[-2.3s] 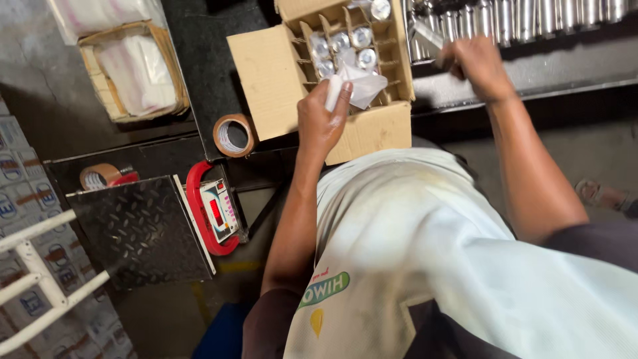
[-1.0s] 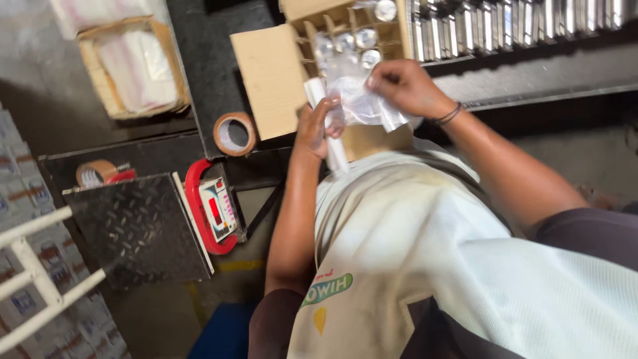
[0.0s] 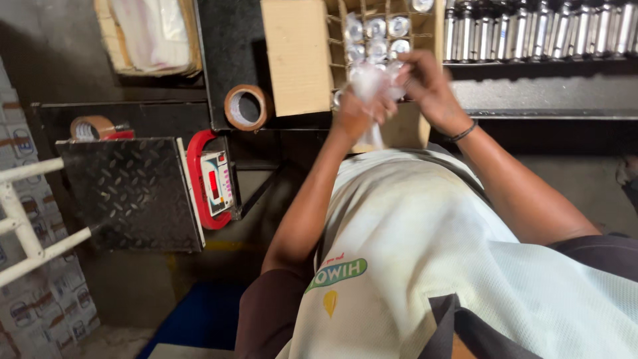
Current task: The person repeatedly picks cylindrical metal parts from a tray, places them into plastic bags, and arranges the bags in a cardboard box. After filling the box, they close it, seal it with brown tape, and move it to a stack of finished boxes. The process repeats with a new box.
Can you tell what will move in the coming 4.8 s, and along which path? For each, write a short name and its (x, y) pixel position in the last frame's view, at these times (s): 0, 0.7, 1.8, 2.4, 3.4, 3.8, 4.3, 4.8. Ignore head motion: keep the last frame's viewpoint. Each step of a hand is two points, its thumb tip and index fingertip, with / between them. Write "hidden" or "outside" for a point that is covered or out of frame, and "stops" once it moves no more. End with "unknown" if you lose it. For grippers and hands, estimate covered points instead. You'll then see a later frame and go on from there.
folded bundle of plastic bags: (369, 105) (332, 140) (350, 78) (330, 119) (379, 78) (345, 80) (343, 101) (335, 145)
steel cylinder: (389, 80) (342, 74) hidden hidden hidden hidden hidden hidden
clear plastic bag: (379, 82) (342, 74) hidden hidden hidden hidden hidden hidden
clear plastic bag: hidden hidden (381, 81) (365, 88) hidden hidden hidden hidden
clear plastic bag: hidden hidden hidden hidden (391, 112) (377, 81) (368, 87) hidden
left hand: (378, 85)/(379, 79) (329, 119)/(338, 114) (368, 67)/(359, 84) (325, 82)/(331, 93) (390, 79)/(385, 87) (360, 72)/(356, 80) (346, 70)/(353, 75) (332, 120)/(340, 116)
right hand: (396, 93)/(389, 83) (336, 78)/(336, 59) unknown

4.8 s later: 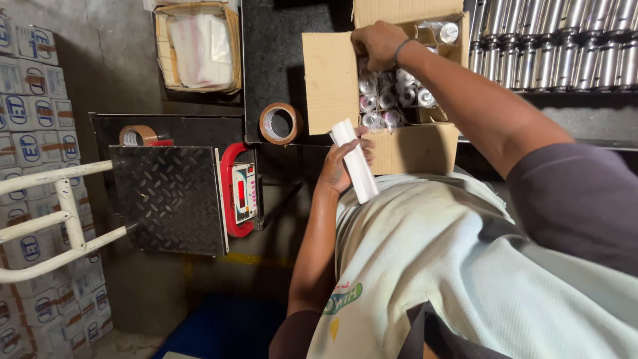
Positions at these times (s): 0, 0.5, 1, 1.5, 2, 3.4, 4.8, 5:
folded bundle of plastic bags: (354, 160) (361, 125) (367, 112) (382, 106) (382, 131) (365, 140) (394, 100) (430, 123)
steel cylinder: hidden hidden hidden (486, 65) (436, 100) hidden hidden hidden
clear plastic bag: hidden (404, 120) (365, 101) (380, 100) (399, 115) hidden hidden hidden
steel cylinder: hidden hidden hidden hidden hidden hidden (460, 96) (419, 104)
clear plastic bag: hidden hidden hidden hidden hidden hidden (420, 81) (411, 105)
left hand: (353, 135)/(361, 133) (381, 104)/(379, 107) (382, 109)/(370, 120) (398, 101)/(391, 112) (403, 124)/(405, 122) (367, 121)/(370, 111) (412, 95)/(408, 99) (423, 113)/(422, 107)
right hand: (366, 72)/(361, 48) (408, 108)/(412, 102) (476, 117)/(495, 104) (473, 79)/(491, 93) (468, 99)/(455, 126) (390, 99)/(394, 90) (481, 92)/(471, 101) (433, 113)/(432, 89)

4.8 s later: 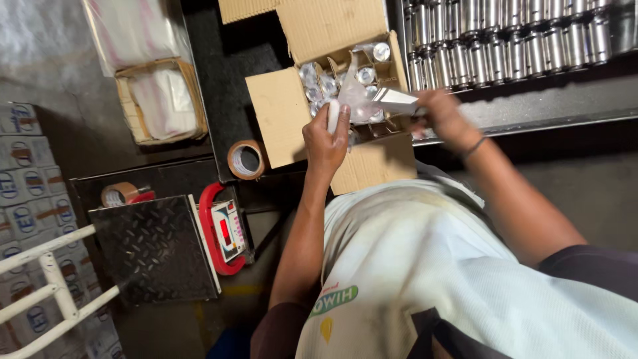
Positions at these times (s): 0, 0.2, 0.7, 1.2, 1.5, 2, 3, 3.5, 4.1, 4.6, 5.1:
folded bundle of plastic bags: (333, 117) (370, 132) (330, 172) (335, 116) (311, 137) (329, 135) (338, 170) (338, 148) (333, 122) (365, 132) (340, 170)
steel cylinder: (397, 101) (358, 116) hidden hidden hidden hidden hidden hidden hidden hidden hidden
clear plastic bag: (353, 95) (350, 118) (331, 72) hidden hidden hidden hidden hidden hidden hidden hidden
clear plastic bag: hidden hidden hidden (367, 125) (338, 130) (351, 111) (348, 65) hidden hidden hidden hidden
steel cylinder: hidden hidden hidden hidden hidden hidden hidden hidden (447, 16) (360, 121) (357, 59)
clear plastic bag: hidden hidden hidden hidden hidden hidden hidden (369, 113) (349, 111) (350, 124) (357, 59)
left hand: (348, 110)/(347, 114) (360, 124)/(360, 118) (328, 154)/(332, 143) (360, 123)/(355, 125) (333, 134)/(329, 138) (342, 124)/(338, 128) (336, 141)/(341, 142) (341, 118)/(347, 112) (345, 114)/(337, 122) (362, 121)/(365, 117) (342, 144)/(344, 140)
right hand: (414, 94)/(409, 103) (374, 122)/(368, 99) (337, 91)/(332, 47) (378, 124)/(375, 110) (397, 126)/(399, 108) (422, 46)/(451, 28) (351, 73)/(351, 48) (368, 107)/(370, 109) (431, 34)/(459, 23) (376, 128)/(367, 113) (349, 66)/(352, 53)

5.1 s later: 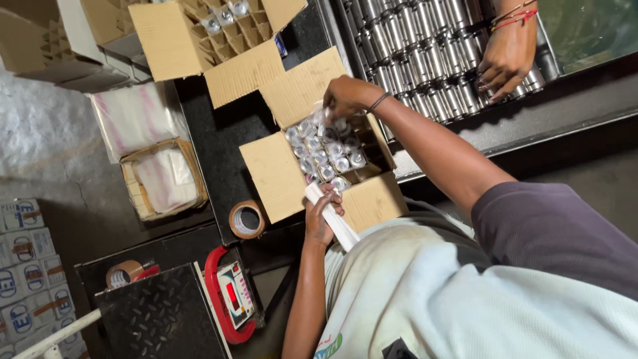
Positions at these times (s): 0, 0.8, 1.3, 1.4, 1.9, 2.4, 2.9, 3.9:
folded bundle of plastic bags: (332, 216) (332, 172) (319, 171) (323, 167) (348, 182) (339, 214) (357, 186) (347, 173)
steel cylinder: hidden hidden (416, 68) (414, 69) (362, 161) (360, 164) hidden hidden
clear plastic bag: hidden (356, 168) (349, 163) (352, 152) (355, 164) (361, 163) hidden hidden
left hand: (329, 191)/(331, 188) (348, 163)/(341, 159) (332, 161)/(330, 171) (336, 155)/(332, 168) (353, 162)/(357, 162) (341, 194)/(346, 189) (347, 167)/(350, 157) (360, 165)/(357, 170)
right hand: (324, 123)/(325, 112) (370, 163)/(364, 149) (409, 79)/(427, 64) (407, 78)/(423, 77) (375, 165)/(368, 158) (364, 189)/(355, 165) (368, 173)/(372, 163) (490, 138)/(492, 149)

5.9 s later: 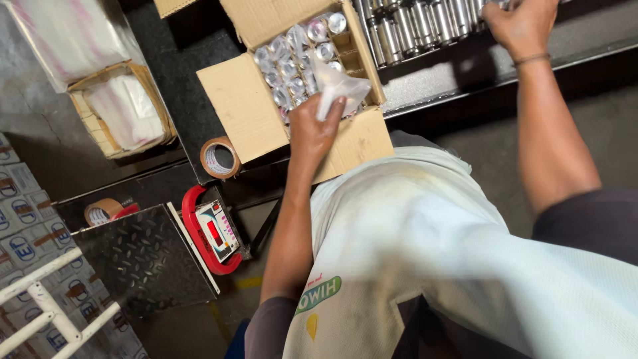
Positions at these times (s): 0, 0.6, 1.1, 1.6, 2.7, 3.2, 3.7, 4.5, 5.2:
folded bundle of plastic bags: (325, 105) (341, 115) (315, 137) (323, 152) (298, 107) (312, 131) (329, 141) (319, 124) (299, 116)
clear plastic bag: (343, 86) (369, 115) (371, 97) hidden (367, 99) stops
steel cylinder: hidden hidden hidden hidden hidden (341, 108) (363, 84) stops
clear plastic bag: hidden hidden hidden hidden (321, 94) (344, 120) (363, 84) stops
clear plastic bag: hidden hidden hidden hidden hidden hidden hidden (381, 69) (326, 104)
left hand: (338, 100)/(334, 103) (373, 106)/(371, 100) (313, 102)/(322, 108) (323, 130)/(327, 124) (309, 97)/(309, 103) (318, 102)/(322, 107) (327, 122)/(333, 118) (332, 113)/(327, 112) (322, 106)/(314, 110)

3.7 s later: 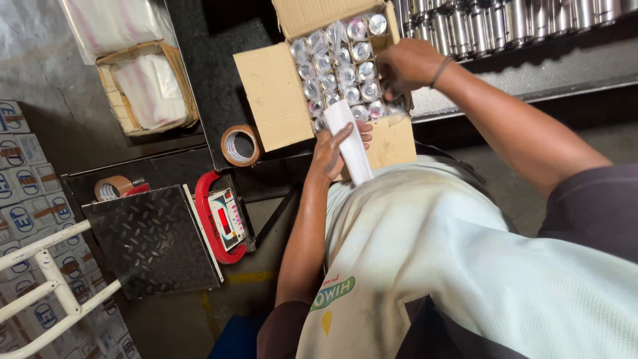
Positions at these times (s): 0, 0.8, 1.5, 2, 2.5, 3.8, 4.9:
folded bundle of plastic bags: (348, 142) (343, 122) (324, 112) (333, 99) (392, 133) (338, 135) (389, 119)
steel cylinder: hidden hidden hidden (394, 86) (379, 108) (388, 74) (388, 74)
clear plastic bag: hidden (414, 73) (355, 102) (355, 94) (372, 108) (388, 74) (388, 74)
clear plastic bag: hidden hidden hidden hidden hidden (373, 107) (358, 101)
left hand: (350, 122)/(354, 119) (358, 112)/(352, 111) (349, 104)/(340, 107) (350, 93)/(344, 95) (395, 127)/(394, 125) (350, 102)/(348, 95) (386, 108)/(385, 106)
right hand: (390, 86)/(387, 73) (416, 85)/(412, 68) (394, 77)/(406, 33) (419, 67)/(406, 76) (391, 115)/(378, 92) (376, 101)/(381, 100) (396, 114)/(391, 97)

